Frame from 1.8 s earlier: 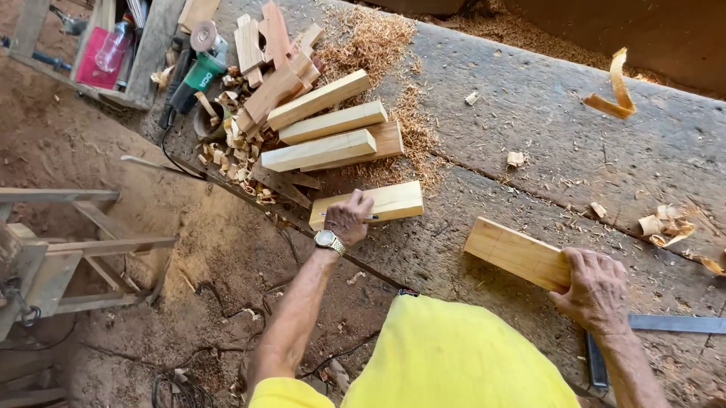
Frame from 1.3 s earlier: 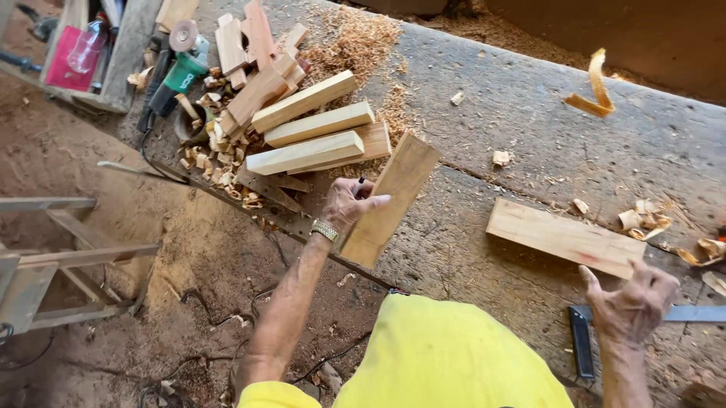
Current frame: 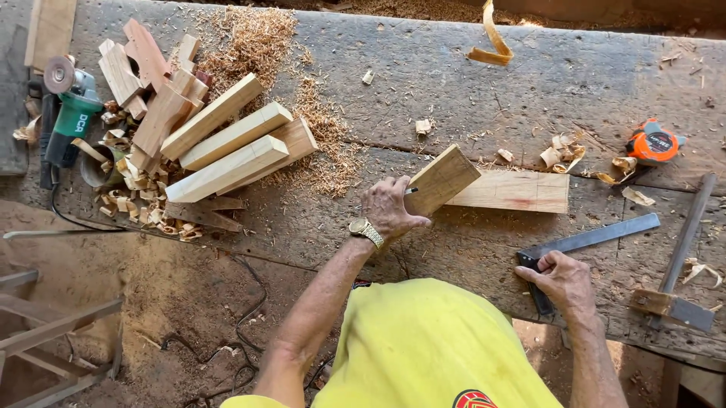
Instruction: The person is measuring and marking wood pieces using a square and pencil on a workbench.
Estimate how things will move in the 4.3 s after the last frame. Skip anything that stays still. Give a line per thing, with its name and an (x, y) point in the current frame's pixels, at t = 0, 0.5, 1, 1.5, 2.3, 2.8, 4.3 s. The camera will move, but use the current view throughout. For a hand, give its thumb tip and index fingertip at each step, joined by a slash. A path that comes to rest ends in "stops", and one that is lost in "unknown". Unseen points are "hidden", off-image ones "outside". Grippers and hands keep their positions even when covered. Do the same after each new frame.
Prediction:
yellowish-brown wooden board: (425, 195) (432, 195) (425, 202) (404, 231) (387, 237) stops
metal try square with black handle: (564, 244) (564, 246) (568, 245) (564, 243) (404, 216) (367, 216) (404, 188)
slim marking pen: (408, 190) (418, 201) (402, 204) (387, 206) (423, 235) (409, 250) (436, 267)
left hand: (428, 223)/(408, 187) (435, 222)/(413, 177) (424, 222)/(415, 179) (390, 235)/(393, 223) (418, 238)/(435, 245) (402, 266)/(406, 245) (409, 214)/(407, 201)
right hand: (517, 273)/(540, 273) (522, 274)/(541, 274) (521, 274)/(540, 276) (521, 271)/(543, 272) (423, 247)/(424, 234) (428, 247)/(426, 244) (429, 260)/(433, 256)

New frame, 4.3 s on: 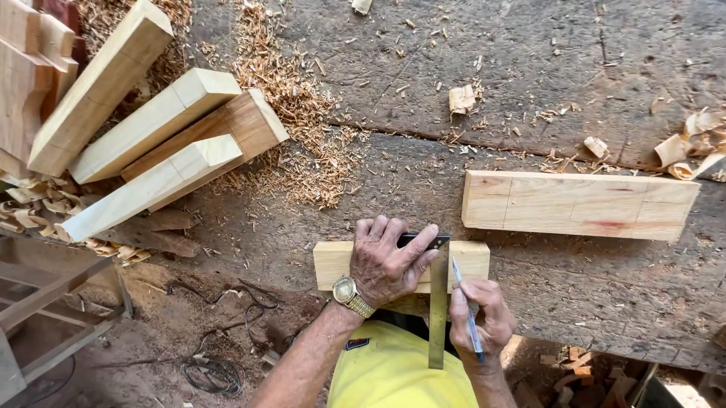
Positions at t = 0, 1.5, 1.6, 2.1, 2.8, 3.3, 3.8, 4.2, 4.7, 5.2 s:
metal try square with black handle: (439, 278) (437, 277) (437, 278) (435, 279) (435, 289) (340, 323) (324, 350) (350, 289) (356, 283) (355, 282)
slim marking pen: (467, 308) (467, 304) (466, 304) (470, 310) (471, 326) outside outside (343, 317) (339, 307) (341, 305)
left hand: (436, 248)/(435, 224) (434, 247)/(433, 225) (434, 247)/(432, 226) (442, 265)/(431, 225) (443, 270)/(431, 232) outside/(287, 376) outside (353, 306)/(349, 308) (353, 295)/(353, 322) (356, 293)/(358, 313)
right hand: (459, 292)/(465, 292) (456, 286)/(464, 286) (456, 287)/(464, 287) (456, 290)/(461, 293) (462, 302)/(465, 306) (326, 389)/(328, 349) (332, 368)/(316, 349) (367, 275)/(357, 251) (373, 251)/(356, 231) (371, 250)/(357, 229)

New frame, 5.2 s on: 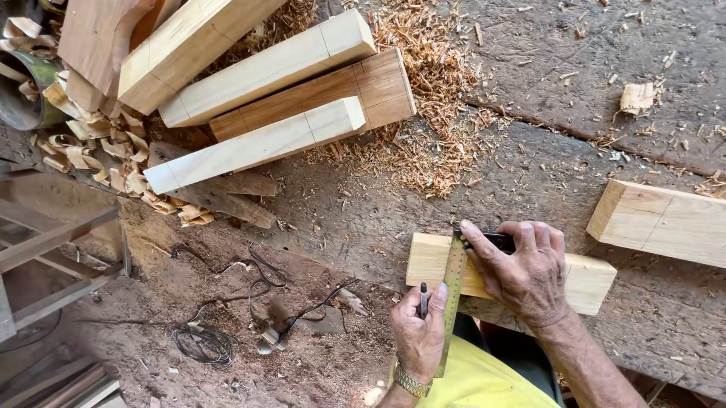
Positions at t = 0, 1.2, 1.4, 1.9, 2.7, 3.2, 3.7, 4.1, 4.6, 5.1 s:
yellowish-brown wooden board: (510, 274) (510, 274) (510, 274) (510, 274) (510, 274) (510, 274) (500, 290) (459, 281) (388, 253) (449, 270)
metal try square with black handle: (454, 279) (453, 278) (453, 279) (451, 282) (454, 281) (518, 296) outside outside outside outside
slim marking pen: (423, 300) (423, 300) (421, 301) (431, 301) (434, 312) (380, 313) (470, 249) (450, 242) (426, 232) (402, 222)
left hand: (445, 291)/(440, 311) (445, 290)/(441, 311) (443, 289)/(434, 309) (443, 309)/(435, 282) (444, 313)/(440, 292) (402, 278)/(417, 268) (480, 308)/(466, 244) (436, 293)/(434, 250) (365, 256)/(358, 242) (403, 264)/(406, 237)
right hand: (472, 247)/(467, 223) (464, 256)/(466, 224) (463, 257)/(468, 224) (462, 260)/(468, 225) (463, 257)/(468, 224) (573, 272)/(589, 249) outside outside/(720, 381) (721, 345)/(707, 350) outside

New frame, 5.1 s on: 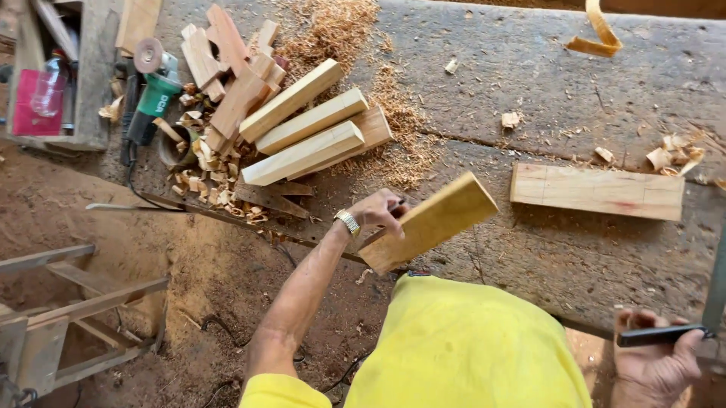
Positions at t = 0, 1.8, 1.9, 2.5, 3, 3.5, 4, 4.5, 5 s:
yellowish-brown wooden board: (430, 223) (452, 242) stops
metal try square with black handle: (714, 306) (629, 236) (652, 235) (636, 240) (585, 263) (533, 284) (486, 251) (488, 242) (486, 238)
slim marking pen: (398, 205) (561, 290) (578, 289) (594, 287) (562, 305) (663, 306) (535, 279) (515, 278) (511, 270)
right hand: (701, 327)/(685, 321) (550, 269)/(551, 264) (562, 270)/(560, 264) (568, 268)/(567, 266) (551, 296)/(538, 295) (615, 293)/(608, 285) (529, 268)/(522, 255) (503, 266)/(511, 263) (499, 258)/(506, 254)

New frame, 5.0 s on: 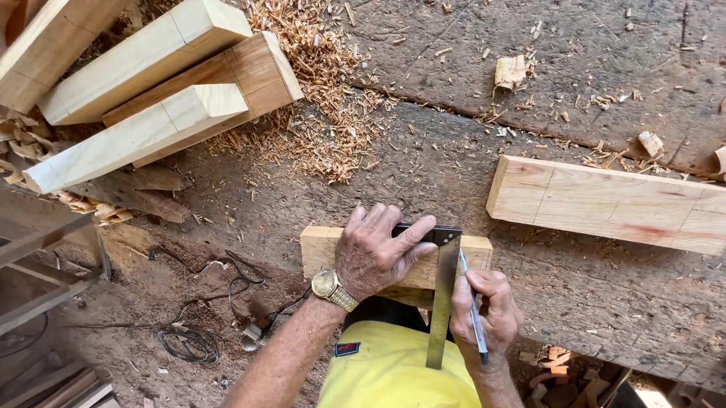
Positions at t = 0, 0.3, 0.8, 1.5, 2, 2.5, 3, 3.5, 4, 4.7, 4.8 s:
metal try square with black handle: (445, 279) (445, 279) (443, 286) (252, 326) (322, 339) (360, 282) (345, 274) stops
slim marking pen: (473, 306) (487, 306) (556, 359) outside (211, 400) (337, 319) (327, 307) (327, 306) (272, 342) (315, 299) (316, 299)
left hand: (433, 243)/(431, 216) (434, 243)/(430, 218) (411, 250)/(402, 223) outside (260, 378)/(236, 380) (351, 304)/(358, 322) (344, 292)/(351, 309) (344, 290)/(349, 312) (256, 341)/(288, 301) (320, 289)/(323, 267) (320, 290)/(323, 269)
right hand: (461, 279)/(471, 282) (470, 281)/(475, 284) (536, 325)/(520, 325) (282, 404)/(270, 371) (372, 321)/(363, 300) (383, 258)/(371, 234) (364, 249)/(353, 228) (358, 254)/(350, 227) stops

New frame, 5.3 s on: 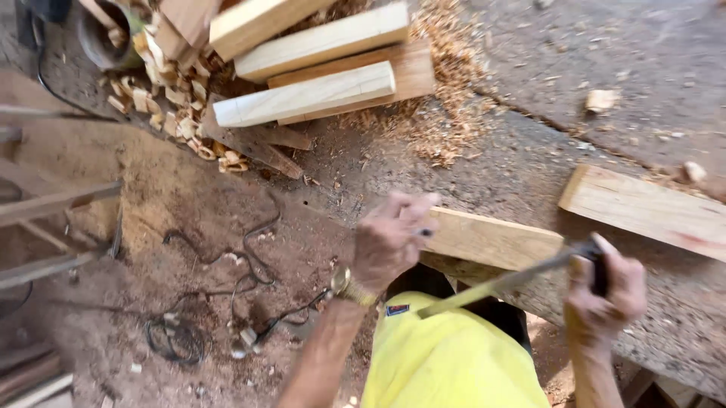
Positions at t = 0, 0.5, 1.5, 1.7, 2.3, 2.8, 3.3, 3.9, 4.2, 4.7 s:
yellowish-brown wooden board: (482, 239) (422, 170) (389, 160) stops
pale wooden board with red streak: (652, 212) (652, 212) (634, 262) (572, 279) (588, 283) (631, 260) (685, 373) stops
metal try square with black handle: (533, 270) outside outside outside outside outside (706, 322) (620, 296) (582, 286) (561, 241)
slim marking pen: (422, 232) (400, 166) (605, 243) (556, 256) (548, 225) (590, 239) (657, 312) (576, 374) outside (684, 357)
left hand: (437, 221)/(436, 202) (429, 196)/(411, 152) (602, 303)/(603, 234) (564, 303)/(547, 253) (594, 277)/(616, 275) (598, 221)/(595, 221) (652, 346)/(645, 325) (619, 299)/(612, 294) (609, 301)/(610, 265) (573, 252)/(571, 236)
right hand: (579, 254)/(597, 243) outside (687, 393)/(709, 388) (695, 385)/(722, 383) (655, 388)/(679, 393) outside (658, 371)/(685, 364) (584, 370)/(583, 366) outside (699, 351)/(662, 303)

